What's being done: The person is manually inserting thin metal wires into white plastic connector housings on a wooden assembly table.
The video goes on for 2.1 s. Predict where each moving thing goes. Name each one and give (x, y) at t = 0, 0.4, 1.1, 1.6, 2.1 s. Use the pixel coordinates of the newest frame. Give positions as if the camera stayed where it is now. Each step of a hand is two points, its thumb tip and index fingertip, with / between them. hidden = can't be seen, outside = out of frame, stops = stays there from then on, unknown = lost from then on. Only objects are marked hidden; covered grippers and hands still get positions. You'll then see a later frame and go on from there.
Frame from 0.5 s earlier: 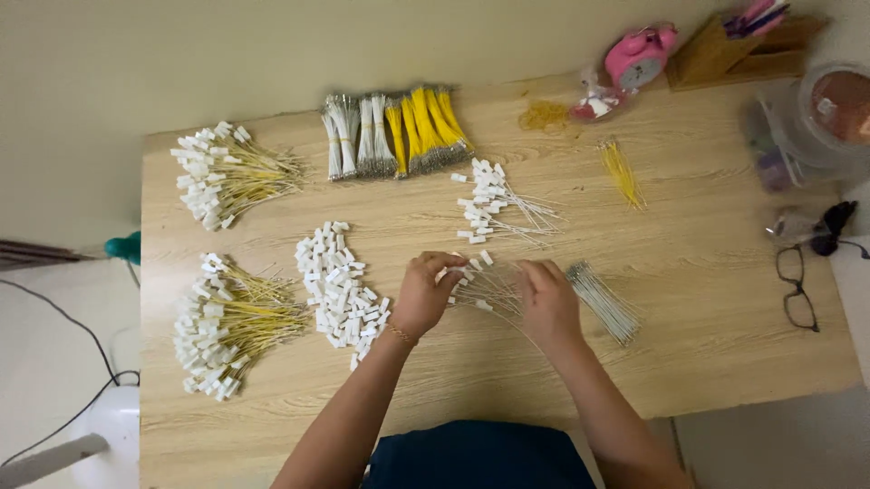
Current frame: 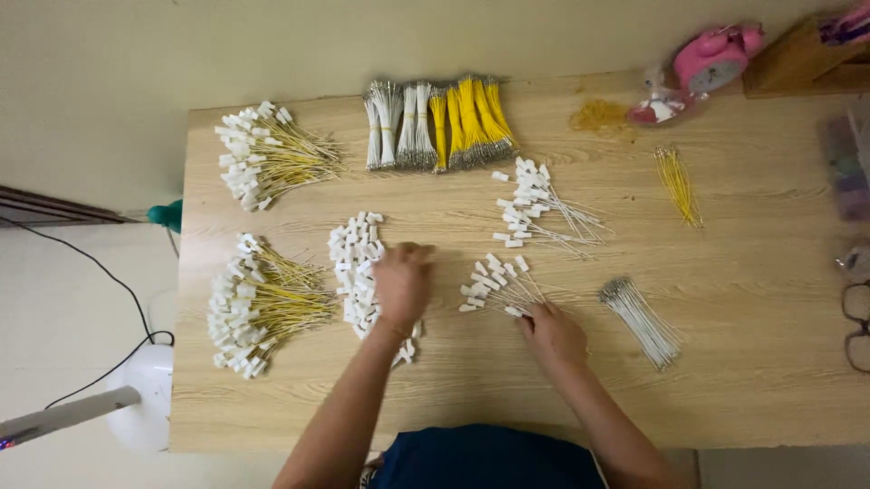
white plastic connector housing: hidden hidden (436, 257) (493, 267) (473, 287)
thin white wire: hidden hidden hidden (633, 326) (507, 307)
white wire with connector attached: (527, 318) (511, 302) hidden hidden hidden
left hand: (428, 269)/(433, 253) (391, 268)/(387, 264) (428, 253)/(436, 237) (478, 267)/(486, 250) (455, 289)/(466, 269)
right hand: (521, 327)/(528, 318) (509, 306)/(512, 302) unknown

